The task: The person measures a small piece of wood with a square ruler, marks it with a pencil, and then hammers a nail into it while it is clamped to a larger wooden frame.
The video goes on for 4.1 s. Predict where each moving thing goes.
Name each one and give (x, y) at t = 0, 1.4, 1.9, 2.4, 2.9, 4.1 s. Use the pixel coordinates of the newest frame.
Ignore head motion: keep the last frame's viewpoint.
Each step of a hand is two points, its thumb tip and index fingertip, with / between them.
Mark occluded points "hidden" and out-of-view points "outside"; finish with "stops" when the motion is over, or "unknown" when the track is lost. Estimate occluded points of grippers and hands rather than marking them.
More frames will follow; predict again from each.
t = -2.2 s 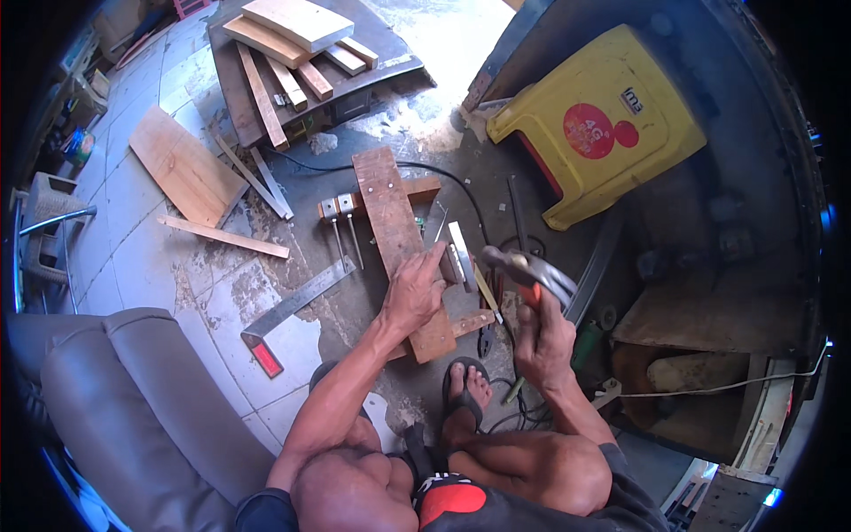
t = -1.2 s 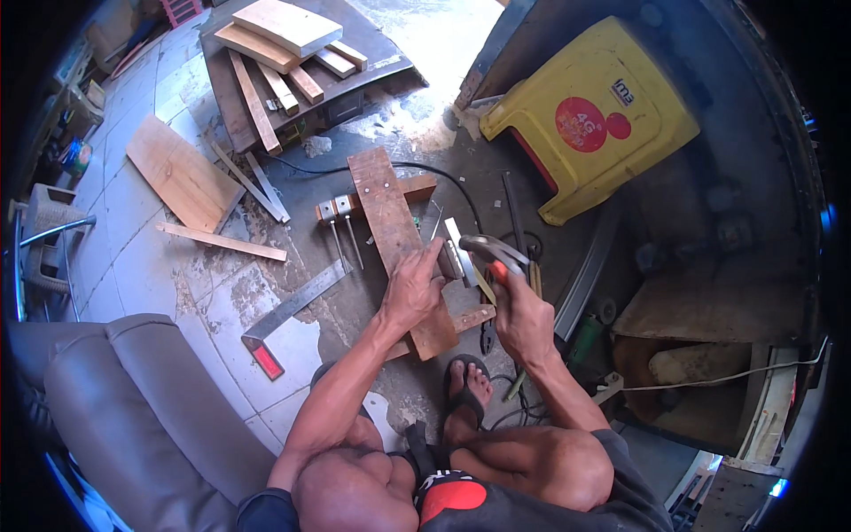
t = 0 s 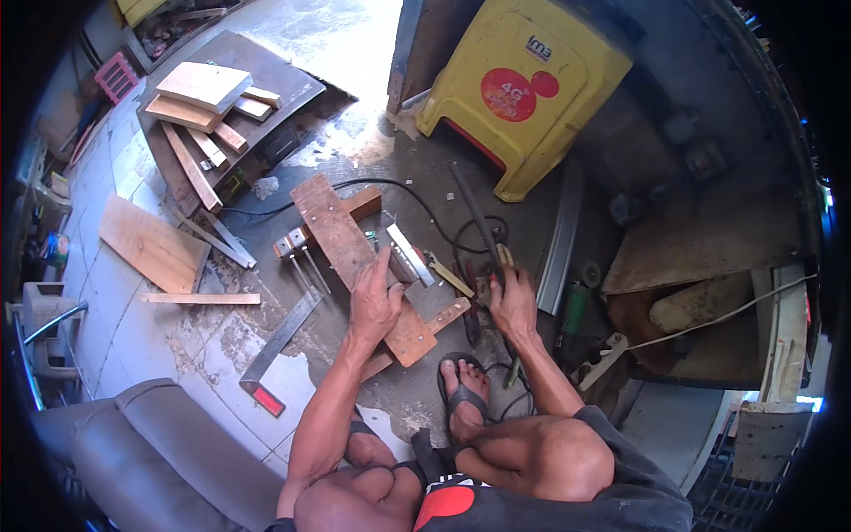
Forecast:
claw hammer with orange handle: (496, 277) (479, 289) stops
small white-edged wood block: (408, 254) (410, 263) (403, 271) stops
left hand: (395, 287)/(385, 249) (391, 295)/(383, 256) (390, 304)/(377, 261) (427, 312)/(372, 239) stops
right hand: (491, 283)/(499, 266) (422, 260)/(424, 275) (427, 258)/(412, 275) (419, 270)/(412, 280) (416, 269)/(407, 274) (443, 288)/(439, 295)

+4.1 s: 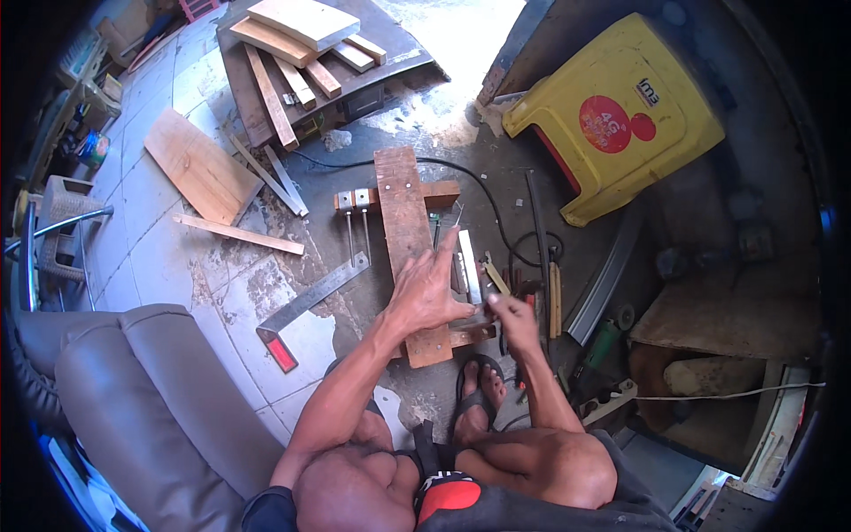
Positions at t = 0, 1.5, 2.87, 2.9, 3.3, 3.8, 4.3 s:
claw hammer with orange handle: (531, 302) (531, 302) (531, 302) (531, 302) (531, 302) (539, 300) (547, 298)
small white-edged wood block: (469, 267) (469, 255) (465, 254) (465, 253) (468, 255) (463, 253) (464, 243)
left hand: (471, 310)/(449, 225) (473, 298)/(445, 214) (472, 300)/(446, 217) (470, 299)/(446, 218) (439, 292)/(446, 256) (438, 289)/(445, 255) (437, 279)/(444, 248)
right hand: (495, 290)/(487, 295) (497, 261)/(487, 250) (463, 242)/(451, 238) (463, 243)/(451, 239) (469, 248)/(454, 254) (507, 294)/(516, 289) (540, 323)/(549, 315)

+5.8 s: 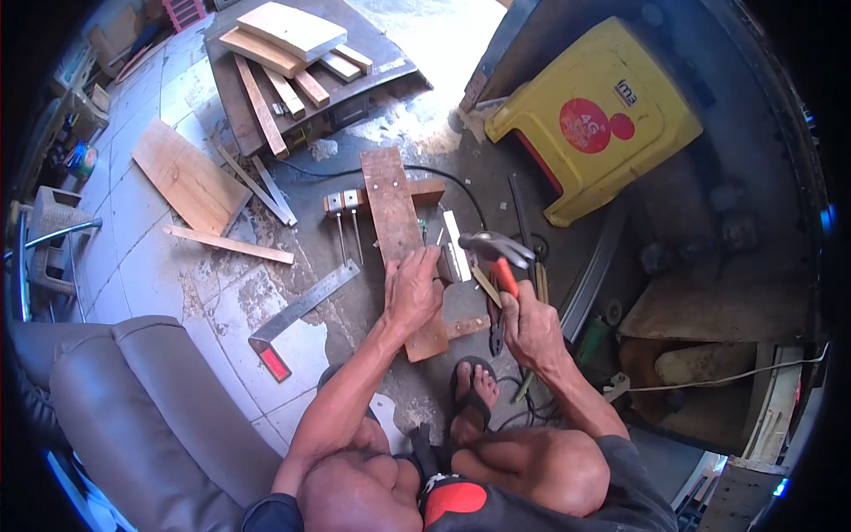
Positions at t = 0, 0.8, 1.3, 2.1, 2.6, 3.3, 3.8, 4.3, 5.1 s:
claw hammer with orange handle: (504, 273) (496, 253) (504, 268) (511, 301) (518, 292) (514, 290) (528, 314) (549, 305) (543, 304)
small white-edged wood block: (456, 246) (459, 247) (458, 250) (451, 247) (448, 248) (441, 249) (431, 246) (439, 249) (439, 259)
left hand: (433, 285)/(437, 251) (436, 282)/(441, 253) (437, 285)/(440, 250) (430, 284)/(435, 250) (431, 280)/(433, 246) (433, 217)/(436, 217) (421, 213)/(426, 212) (425, 212)/(431, 212) (431, 220)/(432, 235)
right hand: (503, 296)/(516, 297) (503, 278)/(515, 281) (506, 297)/(519, 298) (502, 326)/(517, 326) (504, 319)/(516, 320) (497, 316)/(511, 317) (508, 333)/(517, 334) (537, 314)/(544, 315) (485, 261)/(459, 265)

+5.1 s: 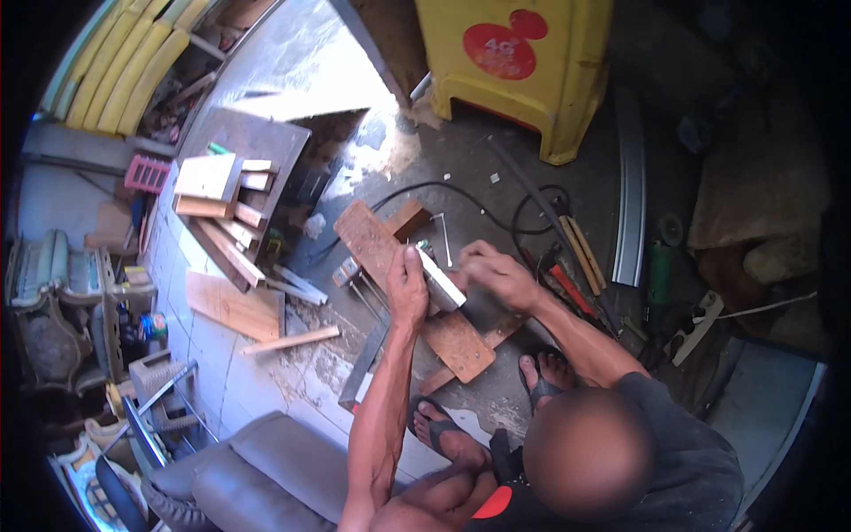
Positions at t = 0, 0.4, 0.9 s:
right hand: (472, 268)/(458, 277) (464, 269)/(463, 256) (458, 244)/(444, 232)

